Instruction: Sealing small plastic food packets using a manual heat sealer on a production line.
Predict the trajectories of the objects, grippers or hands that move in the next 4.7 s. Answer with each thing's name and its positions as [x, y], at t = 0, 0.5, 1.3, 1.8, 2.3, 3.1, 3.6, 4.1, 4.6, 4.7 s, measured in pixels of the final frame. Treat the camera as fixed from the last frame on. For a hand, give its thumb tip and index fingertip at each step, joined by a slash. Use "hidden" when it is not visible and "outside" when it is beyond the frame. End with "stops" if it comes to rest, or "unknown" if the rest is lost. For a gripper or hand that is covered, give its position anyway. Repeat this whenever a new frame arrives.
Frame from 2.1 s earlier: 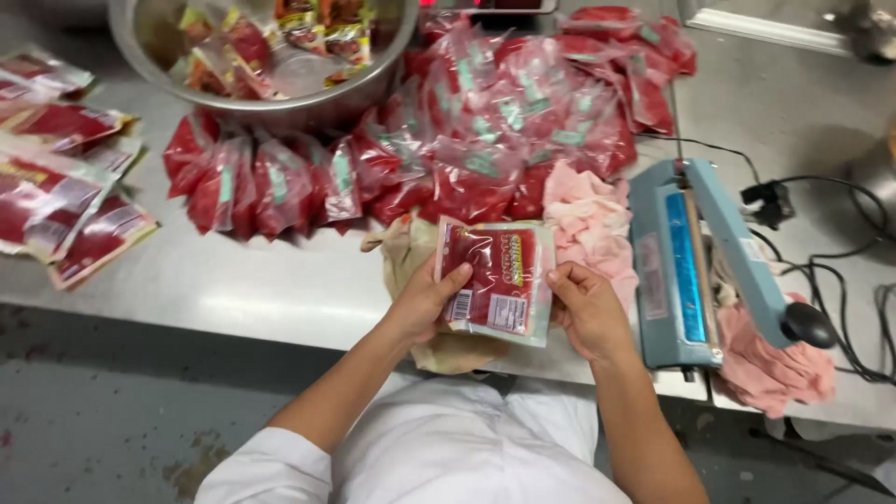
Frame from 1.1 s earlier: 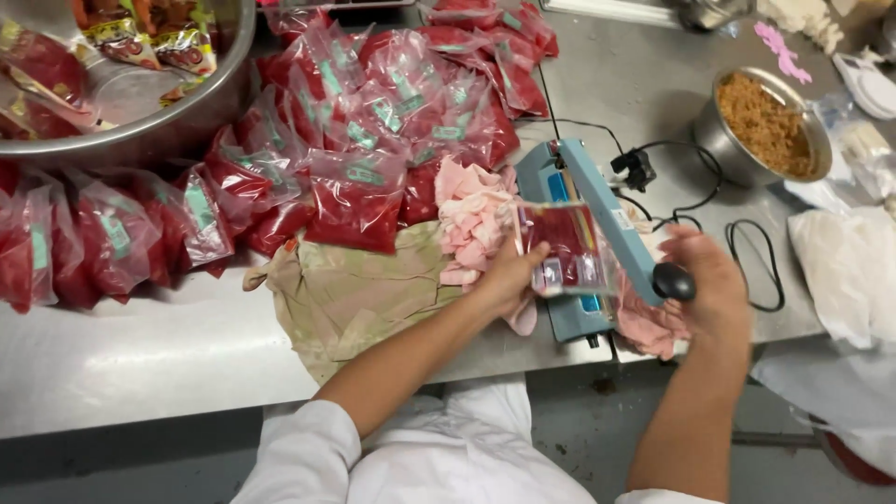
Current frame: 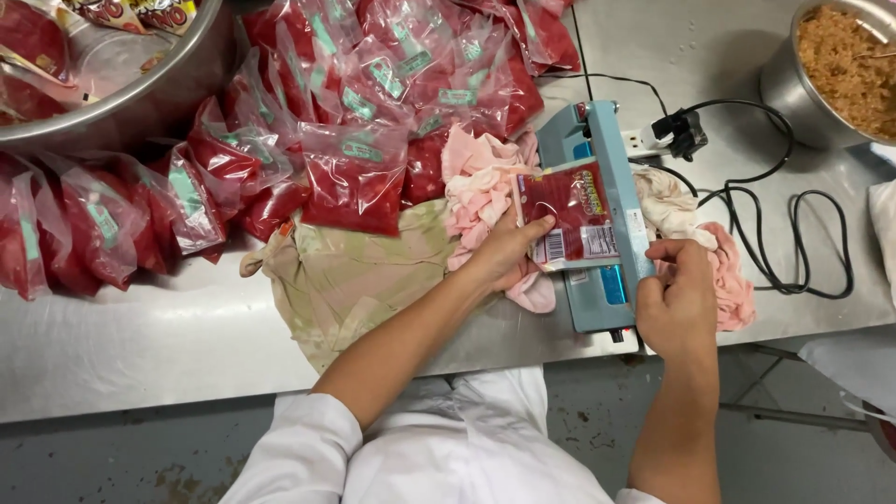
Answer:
red printed sauce packet: [570, 216] [567, 214] [378, 282] [339, 312] [345, 274] [358, 297] [363, 296] [358, 285] stops
light pink cloth: [484, 193] [484, 193] [492, 231] [380, 291] [397, 304] [455, 252] [500, 273] [505, 288] [524, 281] [507, 301]
blue heat sealer with lever arm: [606, 217] [604, 217] [626, 225] stops
left hand: [557, 216]/[547, 196] [567, 215]/[550, 193] [339, 290]/[309, 236] [314, 324]/[319, 326] [306, 330]/[315, 331] [302, 331]/[311, 335] [294, 324]/[296, 329] [391, 335]/[389, 328] [391, 341]/[385, 329] [397, 327]/[387, 332]
right hand: [654, 285]/[651, 261] [653, 280]/[645, 257] [489, 267]/[481, 224] [364, 358]/[323, 302] [363, 369]/[320, 338] [395, 267]/[378, 235] [454, 286]/[432, 253] [431, 332]/[437, 276] [452, 306]/[453, 296] [442, 325]/[431, 312]

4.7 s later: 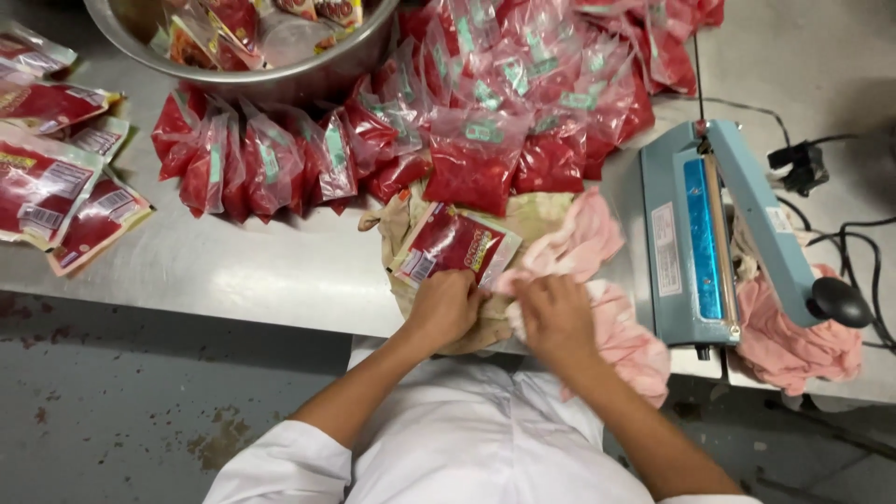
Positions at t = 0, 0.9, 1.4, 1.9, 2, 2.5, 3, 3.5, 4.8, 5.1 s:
red printed sauce packet: [456, 249] [455, 245] [448, 242] [452, 245] [453, 252] [453, 252] [257, 276] hidden hidden hidden
light pink cloth: [588, 287] [612, 286] [579, 277] [569, 280] [570, 282] [590, 284] [609, 230] [600, 233] [619, 243] [619, 243]
off-white rag: [743, 249] [743, 249] [743, 249] [743, 249] [743, 249] [743, 249] hidden hidden [690, 421] [673, 270]
left hand: [480, 291]/[468, 295] [483, 270]/[479, 272] [480, 264]/[475, 270] [460, 315]/[463, 310] [460, 320]/[463, 314] [465, 312]/[463, 310] [194, 222]/[196, 223] [57, 29]/outside [704, 381]/[718, 363] [672, 209]/[662, 200]
right hand: [523, 295]/[515, 282] [557, 288]/[544, 265] [515, 283]/[503, 255] [496, 308]/[481, 307] [503, 312]/[484, 315] [539, 265]/[537, 252] [539, 268]/[566, 220] [560, 293]/[580, 244] [706, 426]/[703, 411] [841, 363]/outside

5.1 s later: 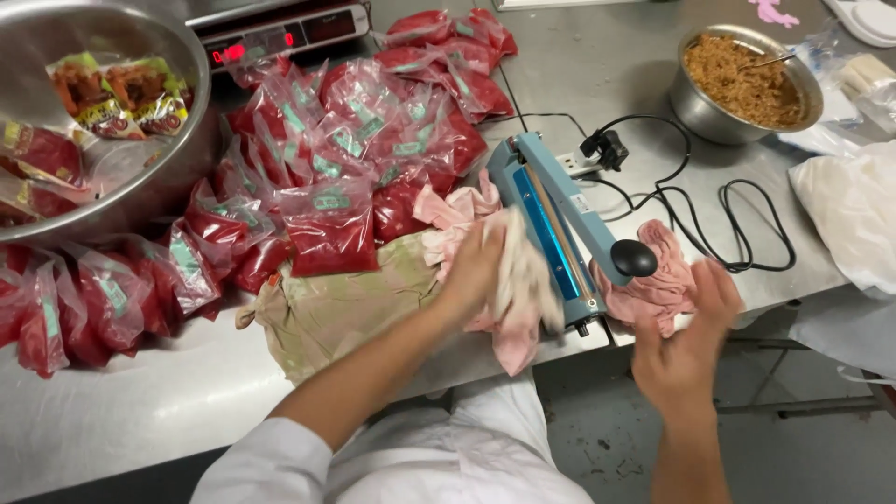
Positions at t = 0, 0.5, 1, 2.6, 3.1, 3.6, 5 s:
red printed sauce packet: hidden hidden hidden hidden hidden [19, 166] [356, 314]
off-white rag: [521, 273] [547, 201] [531, 186] hidden [554, 261] stops
left hand: [497, 224]/[498, 215] [546, 236]/[564, 212] [521, 236]/[542, 196] [422, 324]/[454, 249] [2, 165]/outside outside [293, 309]/[308, 316]
right hand: [647, 310]/[699, 266] [655, 115]/[643, 115] [648, 65]/[639, 90] unknown

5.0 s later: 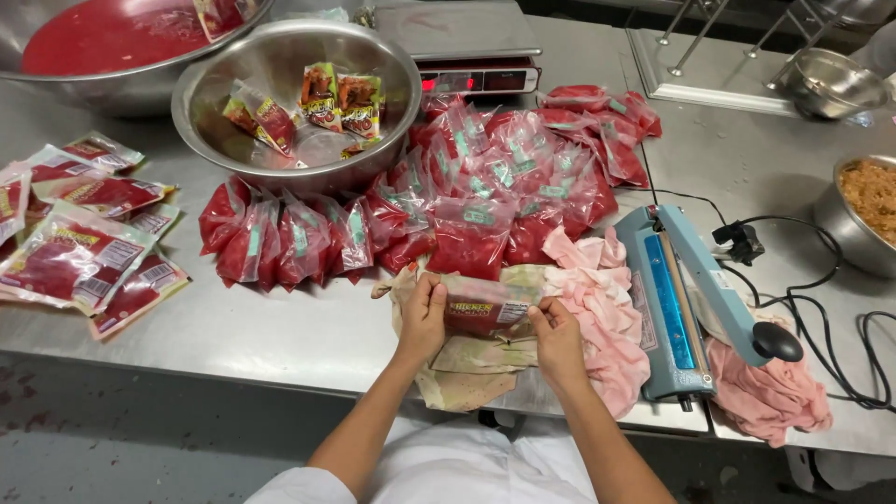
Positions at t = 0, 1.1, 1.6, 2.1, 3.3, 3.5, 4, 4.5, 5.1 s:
red printed sauce packet: [483, 307] [480, 307] [480, 303] [480, 299] [467, 296] [463, 292] [458, 299] [453, 306] [468, 286]
light pink cloth: [599, 311] [591, 309] [594, 313] [574, 306] [561, 303] [583, 301] [464, 327] [509, 340] [585, 253]
left hand: [439, 284]/[446, 294] [440, 281]/[444, 297] [443, 276]/[438, 295] [443, 275]/[447, 275] [442, 281]/[441, 284] [429, 277]/[431, 280] [432, 289]/[428, 285] [437, 287]/[438, 290] [433, 274]/[437, 279]
right hand: [531, 309]/[531, 312] [582, 335]/[577, 294] [607, 397]/[611, 359] [602, 336]/[611, 338] [535, 284]/[530, 274] [557, 283]/[568, 272] [431, 338]/[413, 250] [488, 296]/[485, 273] [584, 223]/[593, 194]

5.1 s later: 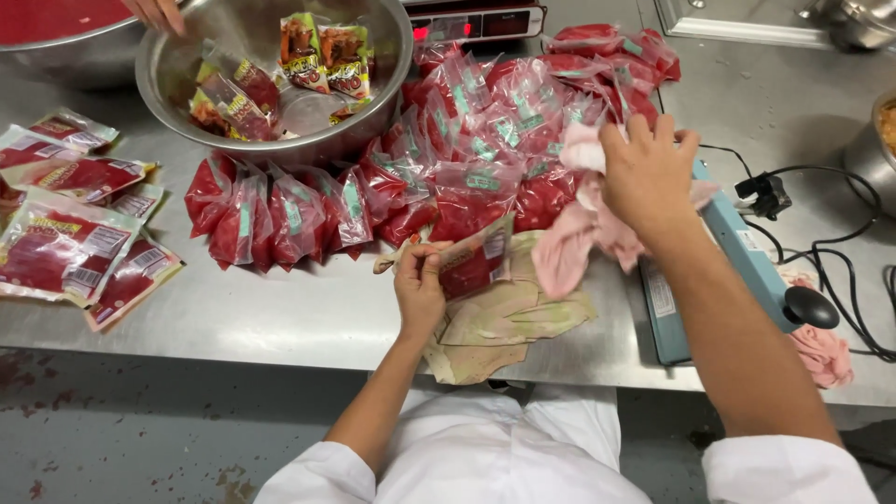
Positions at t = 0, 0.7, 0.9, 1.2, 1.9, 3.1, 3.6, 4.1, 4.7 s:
red printed sauce packet: [472, 260] [491, 275] [561, 322] [662, 340] [663, 265] [650, 260] stops
light pink cloth: [595, 217] [577, 203] stops
blue heat sealer with lever arm: [728, 266] [728, 266] [728, 266] [728, 266] [728, 266] [690, 257] stops
left hand: [433, 250]/[438, 254] [455, 247]/[447, 226] [506, 289]/[528, 284] [624, 318]/[628, 313] [642, 257]/[628, 246] [636, 252]/[626, 240] [649, 253]/[627, 243] stops
right hand: [593, 184]/[603, 151] [514, 270]/[525, 272] [602, 316]/[604, 323] [727, 333]/[723, 343] [727, 240]/[726, 217] [735, 312]/[737, 292] stops

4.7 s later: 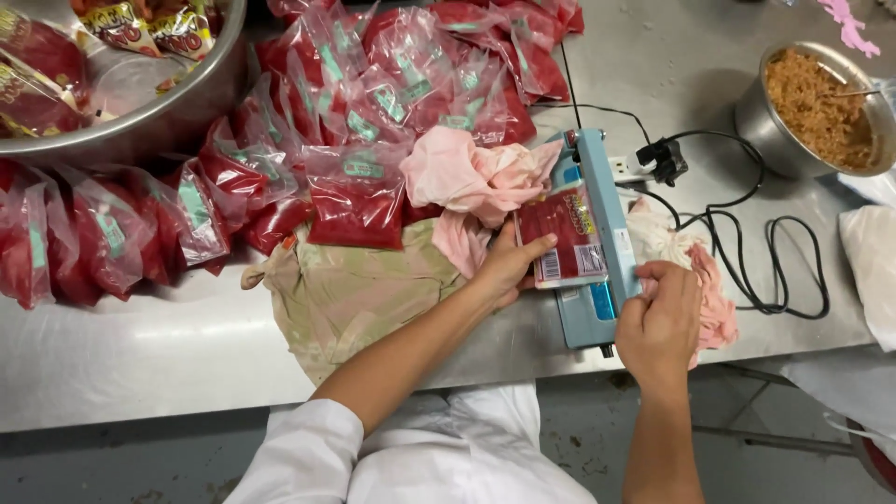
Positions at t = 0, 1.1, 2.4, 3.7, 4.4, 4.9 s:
red printed sauce packet: [561, 237] [579, 229] [372, 309] [368, 306] stops
light pink cloth: [473, 182] [473, 182] [462, 196] [495, 280] [523, 282] [513, 286]
left hand: [559, 233]/[540, 222] [578, 229]/[553, 195] [383, 307]/[372, 257] [305, 345]/[308, 350] [413, 350]/[400, 332] [399, 323]/[396, 332]
right hand: [646, 297]/[639, 275] [680, 259]/[673, 237] [456, 207]/[448, 159] [427, 307]/[406, 275] [462, 333]/[452, 296] [442, 342]/[417, 319]

